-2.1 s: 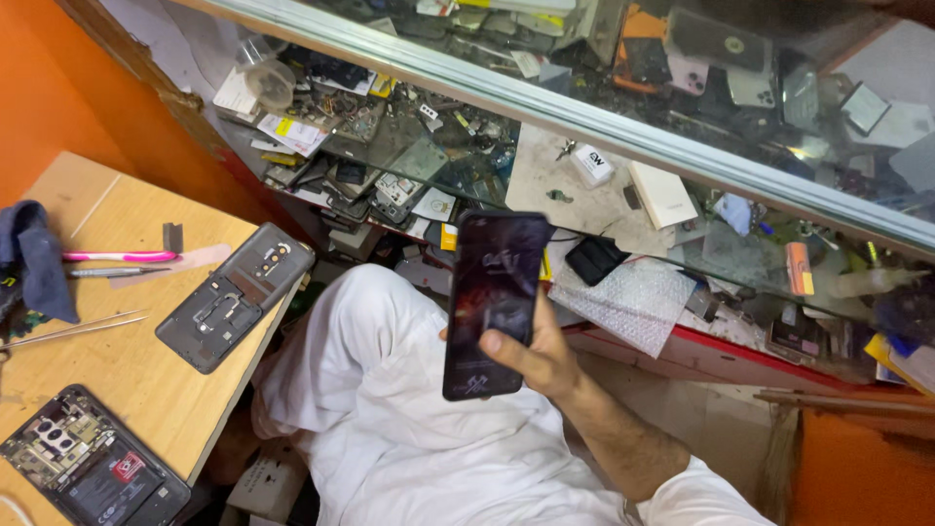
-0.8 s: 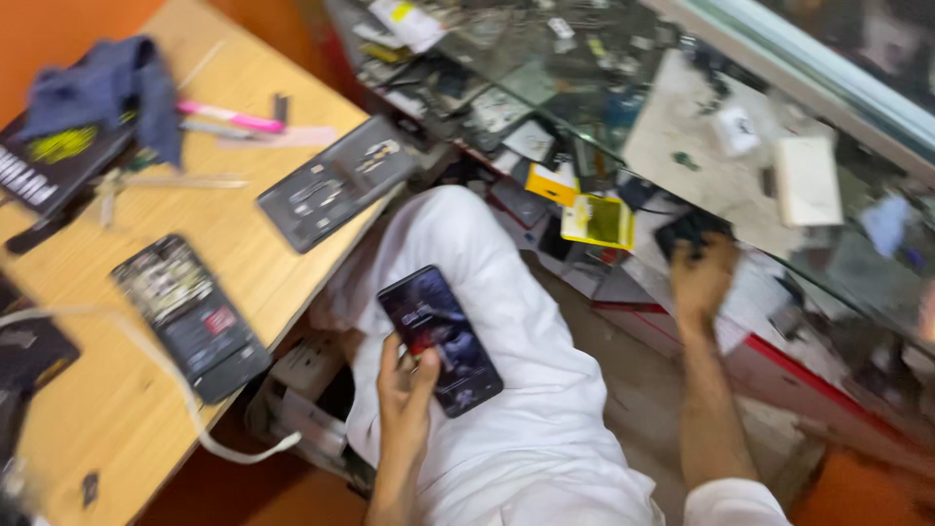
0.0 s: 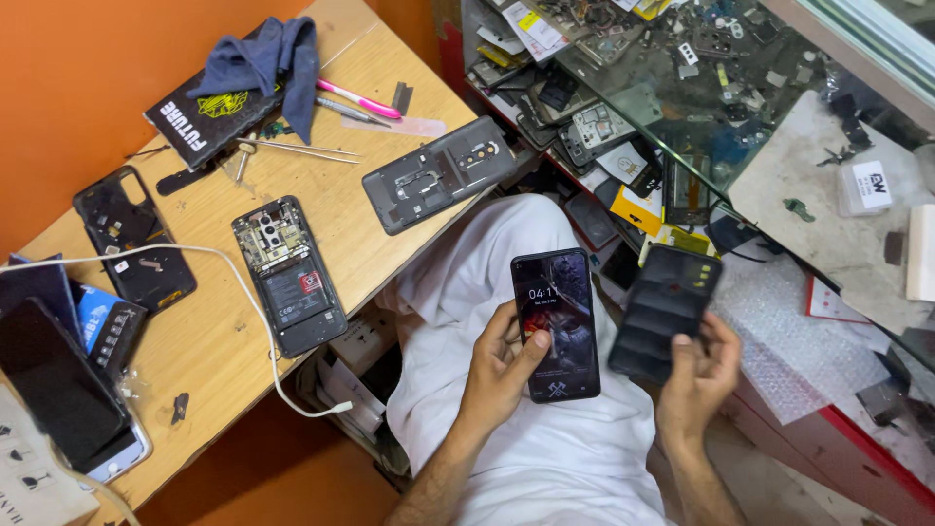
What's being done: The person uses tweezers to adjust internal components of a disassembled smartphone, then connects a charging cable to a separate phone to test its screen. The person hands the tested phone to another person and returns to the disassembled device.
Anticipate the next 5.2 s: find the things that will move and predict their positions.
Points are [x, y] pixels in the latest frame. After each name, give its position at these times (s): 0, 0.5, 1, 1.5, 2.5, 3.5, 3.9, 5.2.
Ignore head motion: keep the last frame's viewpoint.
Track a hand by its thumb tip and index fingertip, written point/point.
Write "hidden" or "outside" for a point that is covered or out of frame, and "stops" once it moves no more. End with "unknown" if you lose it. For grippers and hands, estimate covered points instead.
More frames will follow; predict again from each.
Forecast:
black smartphone with lit screen: [555, 324] [542, 319] [538, 311] [526, 308] [498, 339] [484, 365] [544, 310] [846, 61]
black padded phone case: [665, 314] [551, 312] [533, 310] [519, 306] [484, 338] [463, 373] [534, 318] hidden
white charging cable: [216, 251] [216, 251] [216, 251] [216, 251] [216, 251] [216, 251] [177, 260] [16, 410]
left hand: [545, 334]/[543, 301] [541, 336]/[532, 297] [540, 336]/[510, 281] [536, 332]/[491, 269] [477, 301]/[485, 282] [456, 340]/[451, 309] [318, 428]/[308, 390] [561, 141]/[578, 90]
right hand: [682, 339]/[708, 316] [589, 326]/[594, 298] [579, 328]/[591, 294] [552, 335]/[573, 290] [537, 352]/[540, 305] [541, 378]/[526, 338] [566, 344]/[565, 296] [879, 96]/[846, 69]

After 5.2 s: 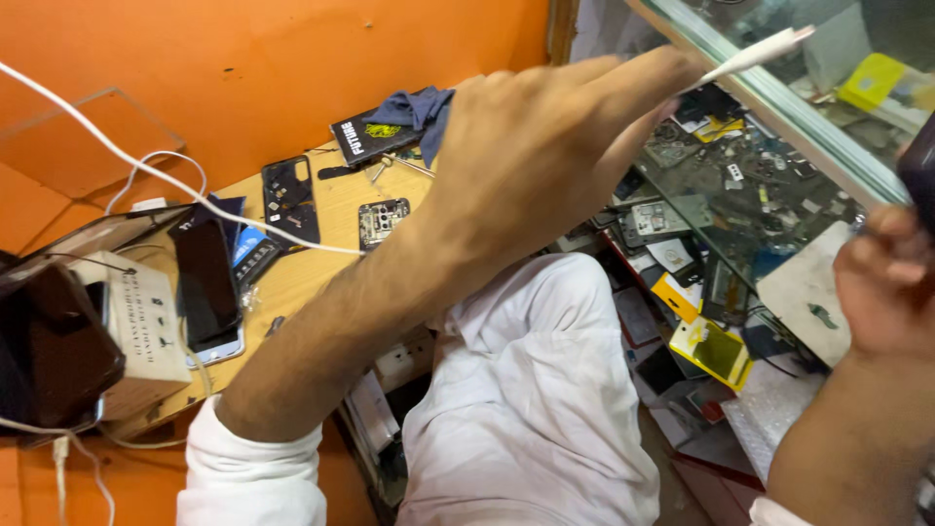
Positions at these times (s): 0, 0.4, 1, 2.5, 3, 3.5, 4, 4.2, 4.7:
black smartphone with lit screen: [920, 168] hidden hidden outside stops
white charging cable: [241, 219] [332, 172] [417, 127] [489, 149] [463, 157] [467, 123] [502, 194] stops
right hand: outside/[934, 190] outside outside [612, 310]/[614, 303] [612, 309]/[610, 306] [612, 307]/[610, 305] [614, 310]/[613, 307] [610, 315]/[610, 312] [609, 321]/[607, 318]

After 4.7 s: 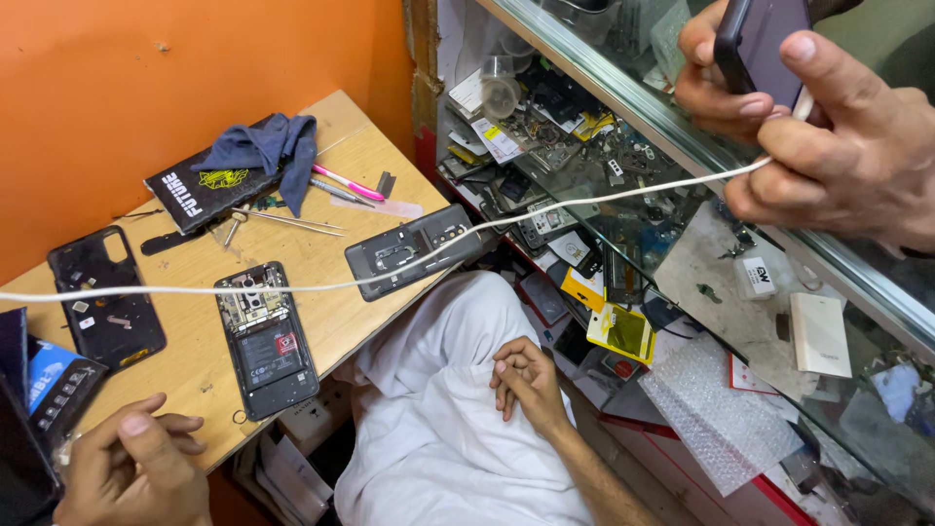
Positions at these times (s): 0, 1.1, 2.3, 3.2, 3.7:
disassembled smartphone with exposed board and battery: [267, 339] [206, 361] [212, 360] [208, 364] [313, 453]
left hand: [143, 426]/[155, 423] [217, 384]/[208, 380] [209, 337]/[152, 340] [209, 370]/[156, 331] [298, 450]/[279, 406]
right hand: [500, 364]/[498, 361] [366, 375]/[358, 352] [269, 411]/[243, 378] [254, 335]/[252, 301] [355, 399]/[344, 373]

